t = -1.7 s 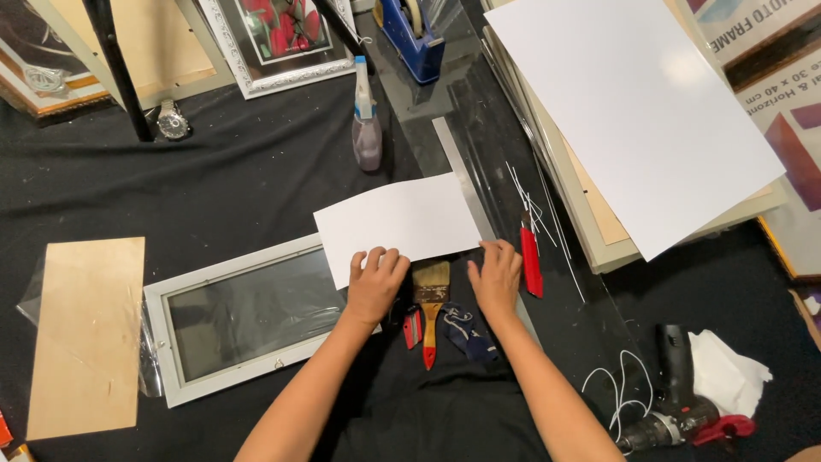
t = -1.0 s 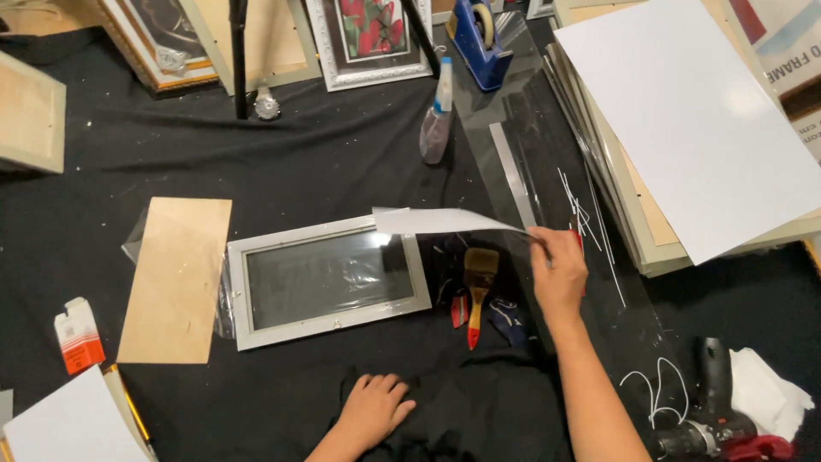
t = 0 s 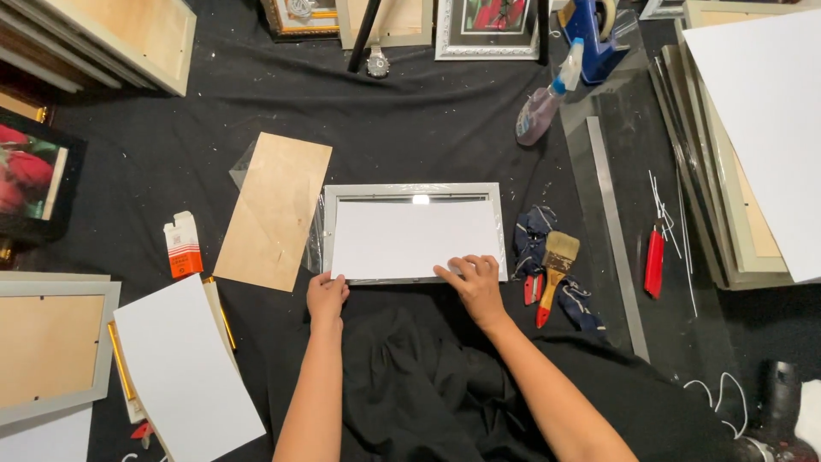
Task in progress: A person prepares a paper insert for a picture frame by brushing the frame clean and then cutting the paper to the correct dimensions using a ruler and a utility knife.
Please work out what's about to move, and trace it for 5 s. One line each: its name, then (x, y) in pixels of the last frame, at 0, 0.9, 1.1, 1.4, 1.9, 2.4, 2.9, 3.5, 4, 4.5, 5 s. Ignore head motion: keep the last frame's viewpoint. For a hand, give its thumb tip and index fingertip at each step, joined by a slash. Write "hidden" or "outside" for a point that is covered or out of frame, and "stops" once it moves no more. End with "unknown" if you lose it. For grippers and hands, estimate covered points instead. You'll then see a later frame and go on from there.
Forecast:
small white paper sheet: (416, 240) (413, 231) (413, 231) (413, 231) (412, 232) (412, 232) (412, 232) (416, 232) (416, 232) (416, 232) (496, 267)
left hand: (342, 276)/(331, 276) (332, 276)/(331, 272) (337, 278)/(332, 270) (352, 277)/(333, 268) (353, 277)/(331, 270) (371, 274)/(346, 256) (378, 277)/(360, 254) (391, 271)/(385, 253) (400, 278)/(391, 276) (413, 253)/(399, 264) (468, 273)/(456, 258)
right hand: (450, 273)/(436, 268) (493, 275)/(499, 261) (491, 276)/(496, 260) (469, 275)/(473, 263) (453, 272)/(450, 267) (450, 271)/(447, 269) (452, 272)/(447, 270) (509, 281)/(507, 275) (488, 274)/(482, 272) (495, 284)/(487, 282) (606, 264)/(579, 264)

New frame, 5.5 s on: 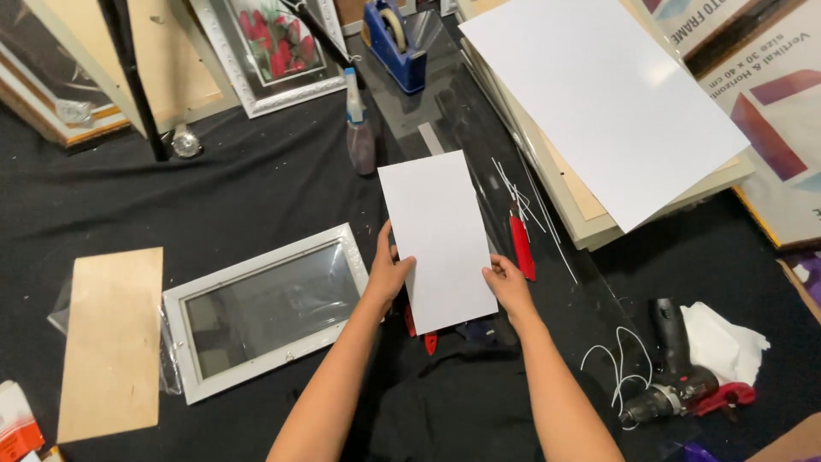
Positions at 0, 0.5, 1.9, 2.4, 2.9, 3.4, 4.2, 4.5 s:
left hand: (415, 259)/(390, 221) (410, 239)/(388, 222) (454, 217)/(444, 180) (458, 210)/(446, 171) stops
right hand: (484, 270)/(486, 259) (492, 266)/(505, 266) (483, 255)/(492, 243) (485, 259)/(493, 246) (491, 264)/(498, 252) (496, 268)/(504, 260) (506, 293)/(516, 287) (507, 293)/(516, 287)

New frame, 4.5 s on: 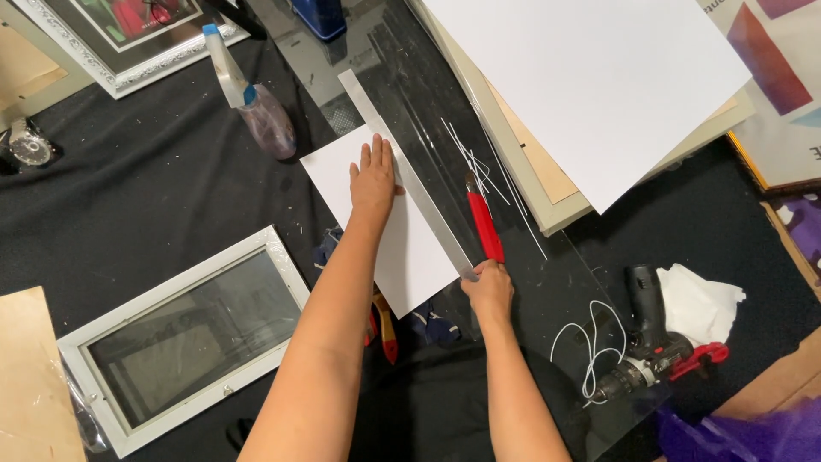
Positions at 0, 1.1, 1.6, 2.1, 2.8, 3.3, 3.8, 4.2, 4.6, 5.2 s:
red utility knife: (485, 226) (485, 226) (485, 226) (485, 226) (485, 226) (485, 226) (479, 221) (445, 170) (400, 142) (400, 147)
left hand: (399, 193)/(385, 142) (401, 193)/(385, 143) (400, 193)/(386, 142) (401, 194)/(385, 142) (412, 195)/(387, 144) (412, 195)/(387, 143) (409, 198)/(386, 141) (412, 198)/(384, 141) (387, 170)/(384, 138) (384, 168)/(383, 138)
right hand: (467, 283)/(477, 275) (466, 284)/(476, 276) (467, 284)/(477, 276) (467, 284)/(477, 275) (467, 285)/(476, 276) (468, 285)/(478, 277) (473, 240)/(490, 218) (445, 185)/(451, 173) (405, 154)/(400, 127) (408, 162)/(398, 136)

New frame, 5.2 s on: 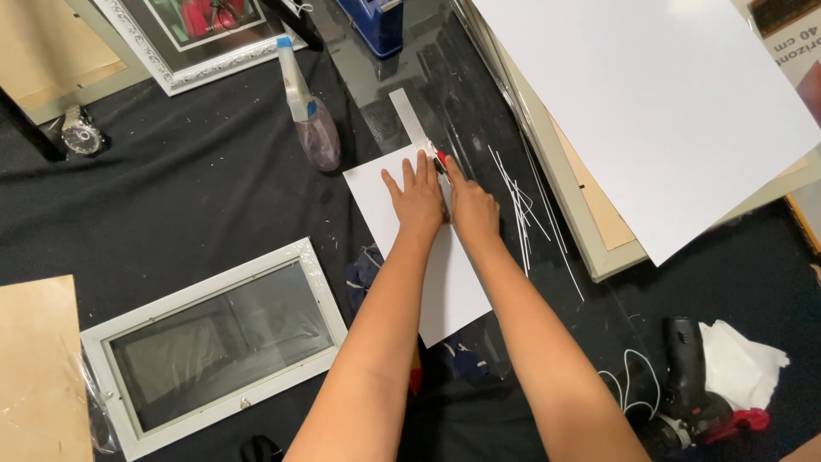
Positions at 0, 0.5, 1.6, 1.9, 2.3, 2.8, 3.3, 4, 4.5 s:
red utility knife: (448, 171) (459, 194) (463, 169) (443, 159) (449, 174) (465, 207) (486, 244) (446, 164) (459, 193)
left hand: (429, 190)/(430, 160) (447, 213)/(429, 160) (443, 214)/(430, 161) (435, 202)/(430, 159) (439, 210)/(429, 160) (443, 217)/(430, 161) (449, 222)/(430, 161) (431, 192)/(431, 160) (428, 194)/(431, 160)
right hand: (454, 187)/(446, 160) (468, 217)/(460, 187) (468, 185)/(465, 157) (450, 169)/(444, 144) (458, 191)/(451, 165) (475, 229)/(468, 201) (495, 264)/(488, 236) (453, 180)/(446, 153) (468, 215)/(461, 187)

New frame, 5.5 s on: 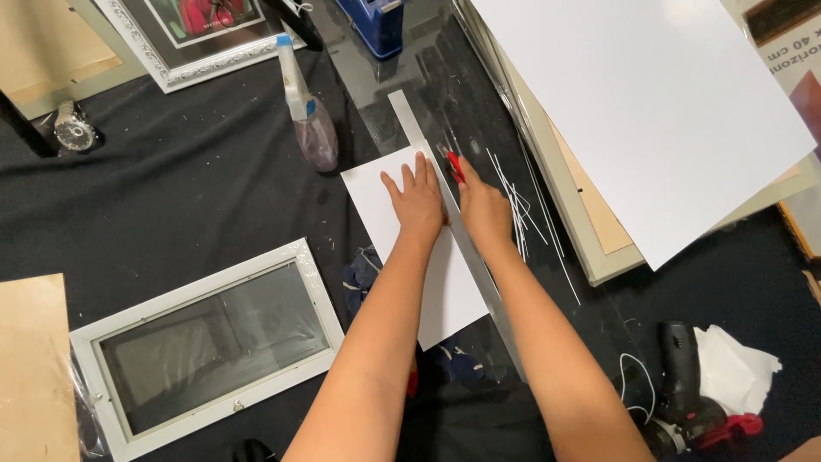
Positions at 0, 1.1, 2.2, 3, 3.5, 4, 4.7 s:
red utility knife: (457, 172) (476, 238) (487, 258) (499, 282) (511, 305) (527, 338) (528, 301)
left hand: (432, 204)/(429, 161) (427, 202)/(429, 161) (451, 220)/(452, 218) (473, 263)/(459, 220) (477, 278)/(456, 219) stops
right hand: (463, 188)/(460, 162) (485, 256)/(479, 229) (497, 279)/(491, 250) (509, 303)/(501, 272) (523, 330)/(513, 297) (539, 363)/(527, 327) (534, 322)/(528, 288)

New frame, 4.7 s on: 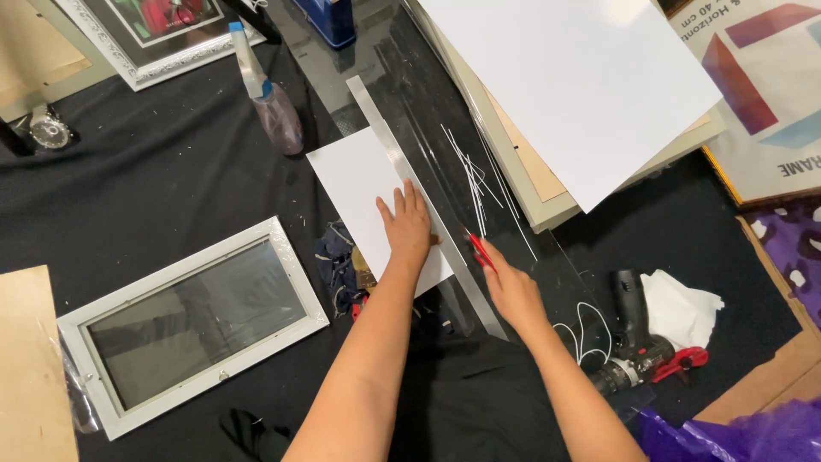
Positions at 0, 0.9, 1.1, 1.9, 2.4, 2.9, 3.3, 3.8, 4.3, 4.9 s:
red utility knife: (482, 253) (433, 198) (432, 199) (469, 259) (499, 303) (439, 200) (431, 195) (430, 197) (441, 215) (471, 265)
left hand: (439, 243)/(417, 190) (417, 213)/(417, 190) (419, 211)/(417, 189) (420, 217)/(418, 189) (438, 243)/(417, 191) (423, 218)/(417, 189) (418, 213)/(417, 189) (419, 212)/(417, 187) (418, 213)/(417, 189) (436, 243)/(417, 192)
right hand: (488, 271)/(482, 242) (440, 215)/(434, 188) (442, 215)/(433, 188) (481, 278)/(470, 249) (512, 322)/(498, 293) (443, 214)/(439, 184) (434, 208)/(429, 181) (437, 211)/(430, 185) (451, 233)/(440, 205) (484, 285)/(473, 256)

